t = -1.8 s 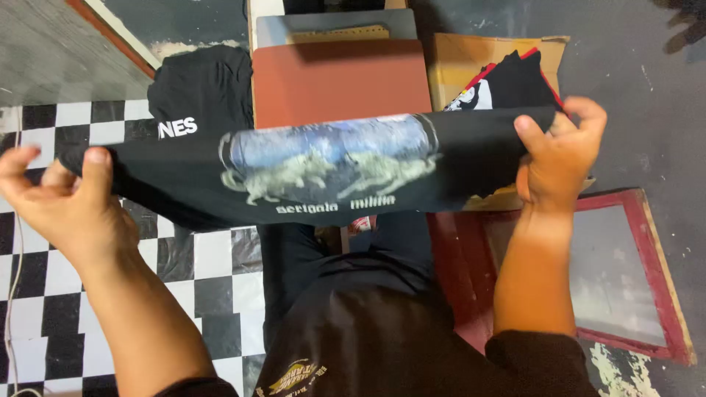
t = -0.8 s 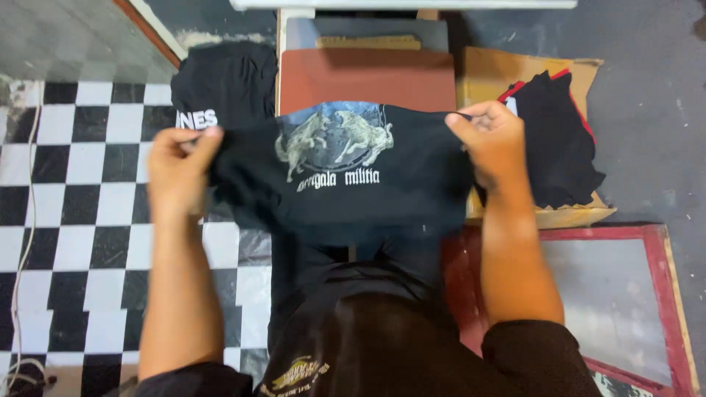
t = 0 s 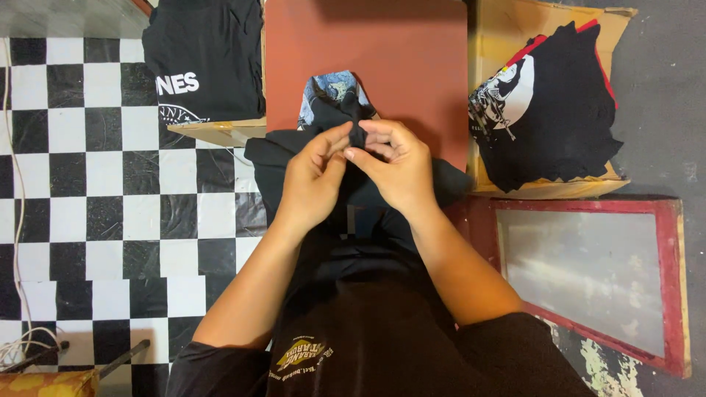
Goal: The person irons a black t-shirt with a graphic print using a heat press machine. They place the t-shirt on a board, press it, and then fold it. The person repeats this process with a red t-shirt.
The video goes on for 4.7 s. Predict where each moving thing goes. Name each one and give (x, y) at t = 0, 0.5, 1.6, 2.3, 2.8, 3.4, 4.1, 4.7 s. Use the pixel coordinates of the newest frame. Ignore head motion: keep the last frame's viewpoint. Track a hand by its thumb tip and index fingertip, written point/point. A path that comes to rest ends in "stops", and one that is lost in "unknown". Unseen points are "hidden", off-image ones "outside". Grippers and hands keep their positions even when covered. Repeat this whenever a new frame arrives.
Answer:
black t-shirt with blue wolf print: (344, 138) (342, 159) (210, 251) (152, 279) (136, 129) (201, 104) stops
reddish-brown square board: (370, 75) (370, 75) (370, 75) (370, 75) (370, 75) (370, 75) (356, 172) (365, 149)
left hand: (343, 158)/(353, 125) (310, 107)/(332, 96) (59, 233)/(16, 235) (41, 299)/(33, 292) (21, 157)/(6, 154) (183, 221)/(177, 215) (275, 220)/(253, 200) (275, 236)/(241, 201)
right hand: (345, 153)/(361, 125) (396, 179)/(401, 164) (304, 202)/(293, 187) (235, 246)/(217, 243) (204, 111)/(186, 100) (263, 186)/(258, 181) (433, 214)/(458, 192) (422, 232)/(450, 193)

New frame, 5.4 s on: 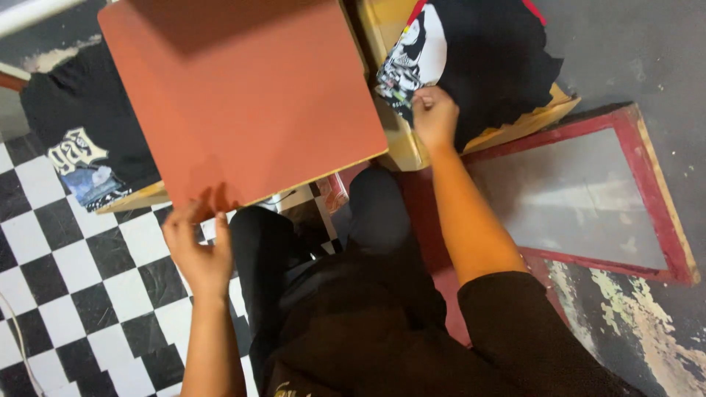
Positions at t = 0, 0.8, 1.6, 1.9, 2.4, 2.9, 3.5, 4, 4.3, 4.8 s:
black t-shirt with white woman portrait: (469, 66) (469, 52) (403, 226) (295, 309) (269, 302) (288, 285) (299, 270) (292, 253) (252, 269) (264, 261)
left hand: (225, 213)/(202, 200) (299, 204)/(297, 194) (379, 203)/(398, 164) (304, 246)/(310, 236) (279, 307)/(281, 309) (263, 258)/(245, 223) (288, 252)/(269, 211) (216, 237)/(217, 220) (150, 241)/(157, 230) (179, 252)/(180, 249)
right hand: (415, 99)/(415, 94) (414, 61)/(414, 52) (384, 278)/(374, 301) (337, 306)/(331, 306) (313, 232)/(298, 194) (321, 245)/(312, 231) (322, 222)/(322, 207) (331, 188)/(340, 175) (342, 215)/(335, 196) (360, 196)/(355, 171)

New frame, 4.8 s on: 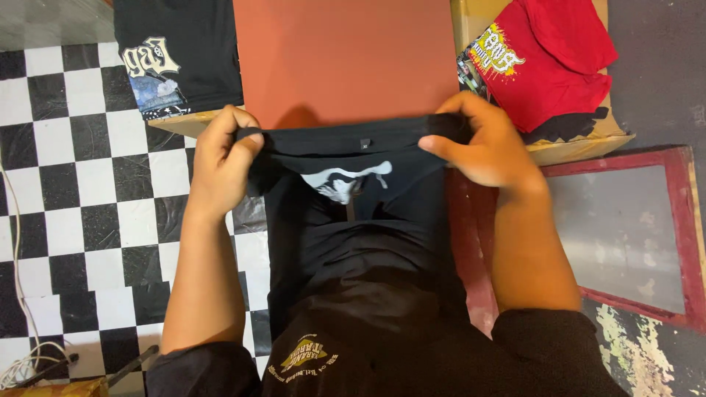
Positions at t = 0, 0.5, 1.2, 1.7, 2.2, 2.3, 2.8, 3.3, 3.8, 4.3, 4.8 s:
black t-shirt with white woman portrait: (347, 165) (348, 149) (350, 145) (349, 140) (346, 137) (346, 136) (346, 140) (344, 156) (351, 122) (349, 110) (349, 156)
left hand: (259, 142)/(258, 142) (262, 134)/(259, 125) (256, 124)/(255, 119) (254, 119)/(254, 119) (234, 98)/(228, 98) (236, 96)/(229, 94) (239, 107)/(226, 112) (224, 141)/(217, 137) (261, 121)/(239, 103) (256, 122)/(246, 121) (258, 180)/(248, 175)
right hand: (431, 146)/(435, 121) (439, 131)/(435, 97) (434, 114)/(443, 88) (426, 121)/(438, 95) (439, 94)/(447, 88) (445, 88)/(452, 78) (443, 100)/(460, 94) (472, 133)/(475, 121) (435, 100)/(456, 82) (444, 101)/(461, 99) (446, 161)/(462, 154)

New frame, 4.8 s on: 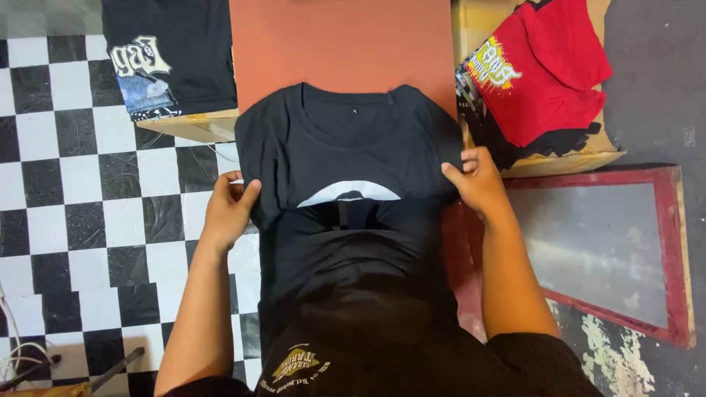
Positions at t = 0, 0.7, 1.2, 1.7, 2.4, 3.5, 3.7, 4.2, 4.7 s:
black t-shirt with white woman portrait: (349, 160) (353, 164) (356, 186) (355, 125) (357, 135) (363, 152) (362, 151) (356, 157) (359, 133)
left hand: (257, 184)/(246, 179) (247, 157)/(237, 151) (195, 157)/(200, 140) (258, 113)/(225, 87) (232, 169)/(231, 176) (246, 197)/(231, 183) (244, 145)/(232, 140) (248, 80)/(230, 51) (219, 14)/(210, 6)
right hand: (445, 166)/(462, 159) (451, 139)/(461, 135) (534, 130)/(536, 112) (450, 101)/(470, 86) (501, 143)/(501, 150) (491, 168)/(497, 161) (466, 121)/(477, 112) (439, 74)/(445, 52) outside

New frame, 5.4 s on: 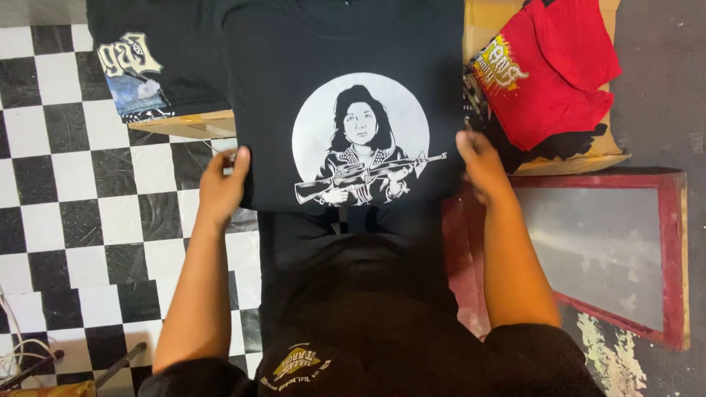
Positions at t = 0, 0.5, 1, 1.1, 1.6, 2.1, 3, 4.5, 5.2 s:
black t-shirt with white woman portrait: (357, 127) (357, 130) (353, 133) (354, 134) (353, 143) (353, 147) (340, 109) (348, 136) (348, 165)
left hand: (249, 150)/(239, 153) (210, 175)/(211, 181) (235, 184)/(235, 193) (236, 179)/(234, 187) (261, 182)/(246, 181) (261, 189)/(248, 194) (139, 102)/(130, 104) (243, 142)/(233, 141) (234, 98)/(212, 72)
right hand: (458, 133)/(460, 136) (492, 149)/(487, 159) (484, 161)/(494, 157) (476, 161)/(486, 158) (441, 170)/(457, 167) (443, 180)/(457, 181) (539, 95)/(554, 46) (453, 118)/(461, 123) (446, 86)/(456, 63)

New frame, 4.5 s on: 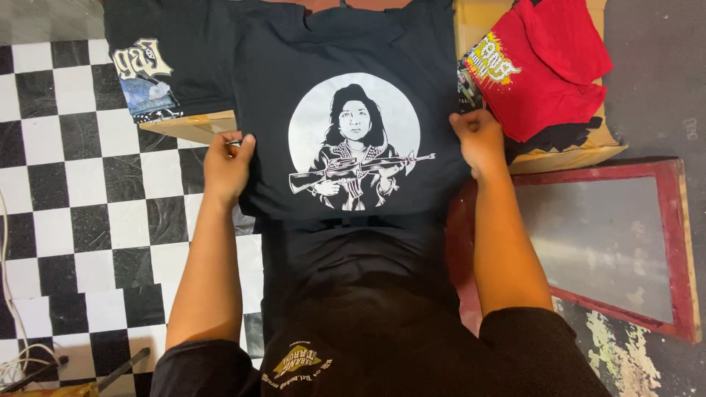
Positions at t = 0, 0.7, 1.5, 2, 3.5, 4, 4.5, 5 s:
black t-shirt with white woman portrait: (353, 135) (354, 159) (351, 112) (355, 114) stops
left hand: (252, 138)/(243, 137) (246, 93)/(226, 68) outside (247, 132)/(241, 135) (255, 184)/(247, 191) (282, 185)/(250, 155) (283, 220)/(245, 177) (285, 219)/(251, 183)
right hand: (455, 115)/(462, 121) (447, 82)/(456, 60) (425, 1)/(436, 12) (467, 123)/(465, 124) (469, 178)/(487, 152) (438, 175)/(464, 143) (434, 217)/(464, 161) (452, 184)/(464, 179)

